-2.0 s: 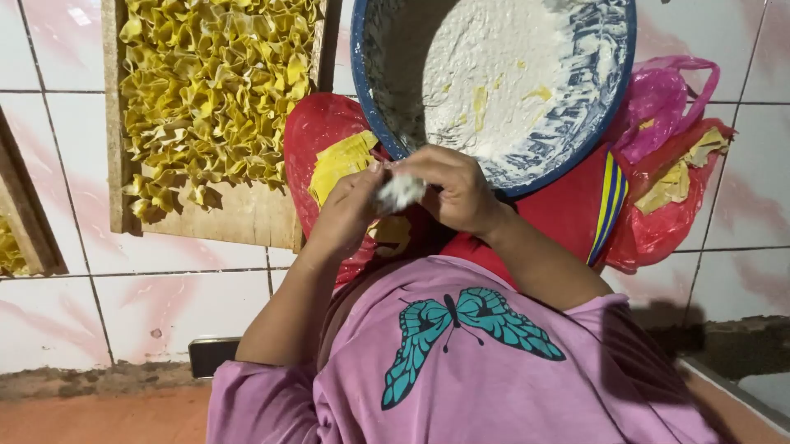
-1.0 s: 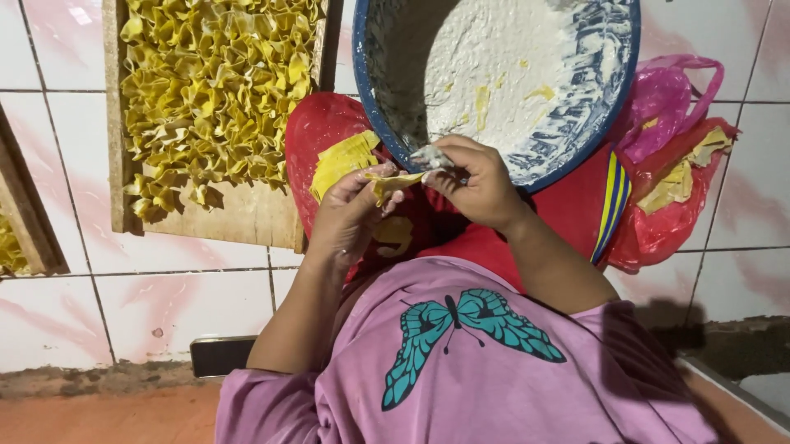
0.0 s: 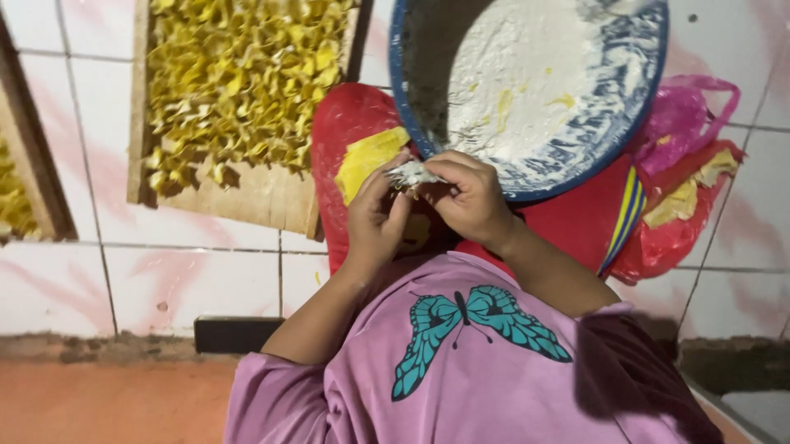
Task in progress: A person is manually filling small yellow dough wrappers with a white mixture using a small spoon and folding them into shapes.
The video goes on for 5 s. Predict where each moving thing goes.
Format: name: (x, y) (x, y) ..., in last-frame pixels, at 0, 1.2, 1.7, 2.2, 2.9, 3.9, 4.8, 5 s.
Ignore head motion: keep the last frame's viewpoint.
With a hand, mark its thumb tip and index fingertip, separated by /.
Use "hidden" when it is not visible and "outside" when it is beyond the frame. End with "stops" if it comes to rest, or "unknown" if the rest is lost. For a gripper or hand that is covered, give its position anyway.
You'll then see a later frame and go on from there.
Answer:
batter-coated metal fork: (422, 175) (460, 142) (461, 142) (460, 144) (459, 141) (458, 143) (490, 126) (507, 130)
left hand: (411, 190)/(413, 169) (196, 173)/(187, 177) (172, 151)/(170, 158) (191, 166)/(182, 166) (237, 176)/(205, 169) (229, 142)/(223, 145) (395, 203)/(389, 194) (390, 201)/(390, 195)
right hand: (424, 180)/(420, 171) (463, 147)/(461, 148) (465, 148)/(460, 149) (465, 147)/(459, 150) (465, 147)/(459, 149) (460, 147)/(456, 148) (493, 135)/(489, 121) (522, 143)/(516, 136)

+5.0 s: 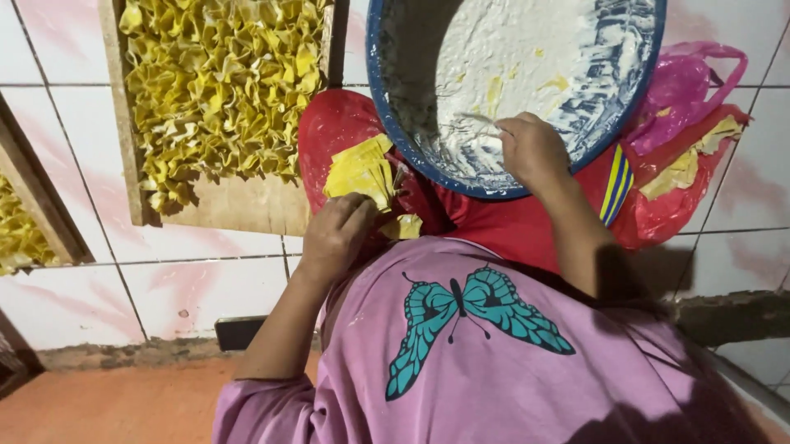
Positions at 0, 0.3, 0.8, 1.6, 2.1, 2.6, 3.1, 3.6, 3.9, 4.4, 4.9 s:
batter-coated metal fork: (489, 121) (481, 118) (469, 140) (447, 147) (457, 147) (440, 154) (431, 166) (455, 153) (445, 178) (466, 148) (456, 159)
yellow dough wrapper: hidden (356, 188) (345, 173) (390, 132) (415, 171) (388, 137) (425, 144) (410, 164) (417, 168) (427, 167) (432, 171)
left hand: (372, 211)/(372, 204) (361, 207)/(362, 204) (327, 173)/(324, 172) (355, 120)/(380, 125) (390, 141)/(384, 174) (349, 124)/(378, 131) (402, 128)/(422, 164) (388, 151)/(405, 131) (416, 169)/(414, 147) (414, 171)/(416, 154) (426, 180)/(425, 156)
right hand: (504, 134)/(498, 126) (494, 130)/(488, 128) (478, 142)/(472, 144) (476, 161)/(469, 150) (496, 142)/(485, 142) (471, 161)/(462, 153) (435, 151)/(434, 146) (439, 147)/(441, 148) (431, 166)/(427, 164) (455, 156)/(455, 160) (437, 166)/(446, 161)

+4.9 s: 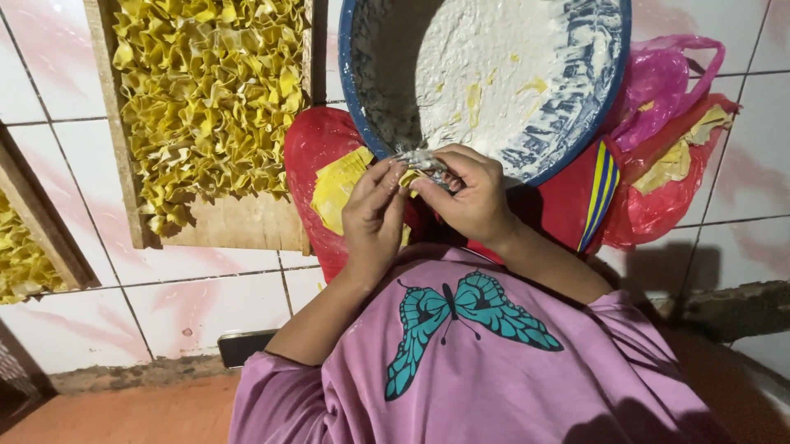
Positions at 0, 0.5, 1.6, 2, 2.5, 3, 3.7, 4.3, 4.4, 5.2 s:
batter-coated metal fork: (431, 165) (419, 162) (476, 139) (471, 148) (437, 156) (431, 164) (417, 167) (413, 184) (411, 181) (423, 180)
yellow dough wrapper: (409, 179) (326, 204) hidden hidden hidden hidden hidden hidden hidden hidden
yellow dough wrapper: hidden hidden hidden (338, 210) (371, 164) (372, 158) (386, 165) (394, 164) (392, 163) (390, 195)
left hand: (405, 188)/(401, 164) (319, 204)/(313, 199) (366, 222)/(365, 214) (332, 219)/(339, 219) (356, 157)/(359, 163) (339, 140)/(361, 147) (348, 143)/(377, 148) (350, 156)/(375, 170) (360, 156)/(386, 171) (385, 185)/(391, 163)
right hand: (413, 173)/(421, 168) (413, 175)/(412, 169) (498, 148)/(492, 146) (484, 153)/(480, 155) (458, 170)/(450, 162) (462, 174)/(454, 166) (441, 170)/(435, 166) (420, 175)/(419, 168) (412, 171)/(414, 167) (404, 189)/(408, 179)

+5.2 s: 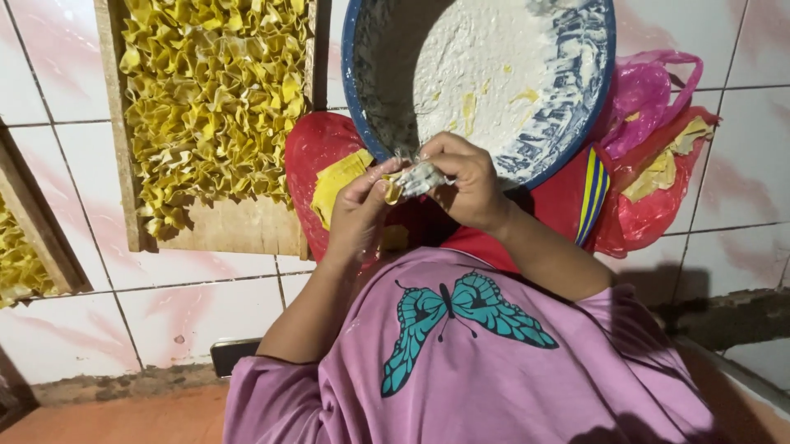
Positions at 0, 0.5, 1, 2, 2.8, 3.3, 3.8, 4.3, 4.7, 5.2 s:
batter-coated metal fork: (423, 176) (439, 157) (418, 168) (442, 148) (474, 141) (479, 145) (444, 147) (423, 162) (415, 169) (417, 176)
yellow dough wrapper: (393, 189) (401, 177) (401, 184) (268, 209) stops
yellow dough wrapper: hidden hidden hidden hidden hidden (328, 204) (365, 163) (381, 157) (374, 157) (394, 204)
left hand: (385, 183)/(391, 163) (384, 176)/(389, 165) (395, 179)/(387, 168) (269, 213)/(262, 212) (362, 222)/(363, 216) (307, 212)/(311, 211) (353, 163)/(354, 171) (349, 149)/(365, 148) (344, 156)/(364, 154) (375, 170)/(367, 200)
right hand: (405, 184)/(409, 176) (424, 170)/(426, 160) (397, 194)/(412, 174) (431, 156)/(430, 156) (493, 148)/(489, 145) (493, 152)/(489, 153) (466, 163)/(456, 154) (458, 170)/(448, 161) (446, 172)/(434, 167) (453, 151)/(440, 158)

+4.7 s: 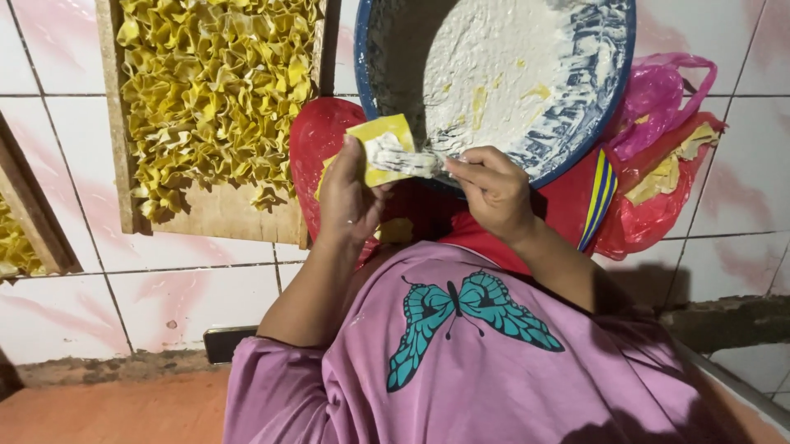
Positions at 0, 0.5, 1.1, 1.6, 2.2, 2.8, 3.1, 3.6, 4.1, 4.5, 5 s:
batter-coated metal fork: (425, 163) (426, 171) (427, 194) (431, 191) (427, 197) (454, 161) (433, 165) (439, 152) (447, 145) stops
yellow dough wrapper: (383, 149) (402, 198) (410, 168) (408, 174) (407, 181) (422, 181) (416, 182) (300, 190) (278, 201) (285, 196) (285, 196)
left hand: (351, 146)/(372, 145) (383, 162)/(373, 192) (380, 152)/(391, 182) (397, 163)/(426, 181) (413, 187)/(414, 167) (419, 184)/(413, 163) (415, 182)/(417, 165) (306, 195)/(296, 192) (287, 206)/(282, 207) (269, 208)/(261, 201) (267, 200)/(265, 192)
right hand: (455, 168)/(444, 162) (464, 147)/(452, 154) (424, 183)/(423, 177) (424, 185)/(424, 175) (414, 188)/(412, 180) (442, 171)/(438, 169) (421, 172)/(428, 166) (429, 167)/(427, 162) (435, 163)/(431, 159) (437, 161)/(436, 158) (443, 162)/(441, 155)

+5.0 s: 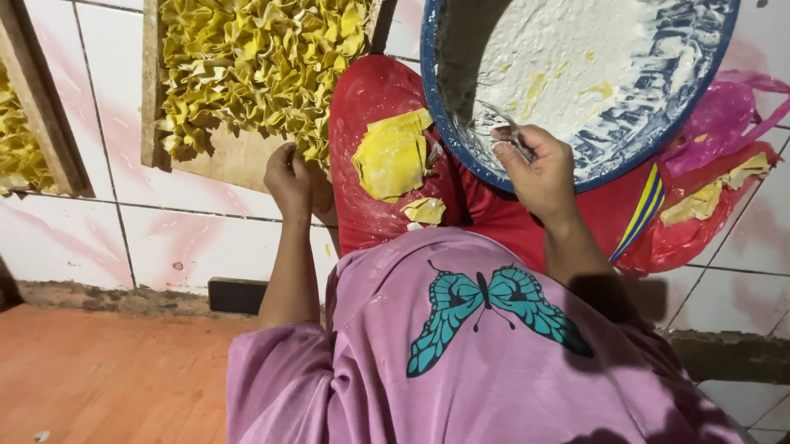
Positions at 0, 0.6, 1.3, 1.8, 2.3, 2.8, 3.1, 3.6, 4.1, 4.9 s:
batter-coated metal fork: (509, 128) (540, 125) (507, 111) (471, 141) (481, 151) (464, 150) (488, 139) (535, 104) (505, 125) (527, 128)
yellow dough wrapper: hidden hidden (368, 152) (445, 128) (436, 141) (439, 135) (409, 119) (404, 122) (407, 124) (443, 163)
left hand: (294, 154)/(292, 145) (402, 180)/(399, 177) (354, 155)/(361, 154) (419, 113)/(433, 124) (423, 126)/(426, 151) (410, 115)/(416, 133) (380, 106)/(395, 111) (366, 112)/(374, 146) (371, 115)/(379, 146) (434, 126)/(437, 143)
right hand: (494, 144)/(494, 136) (555, 140)/(552, 138) (523, 119)/(514, 116) (492, 155)/(486, 143) (513, 150)/(504, 144) (489, 154)/(482, 149) (513, 152)/(505, 140) (552, 123)/(544, 114) (510, 134)/(508, 138) (552, 130)/(542, 123)

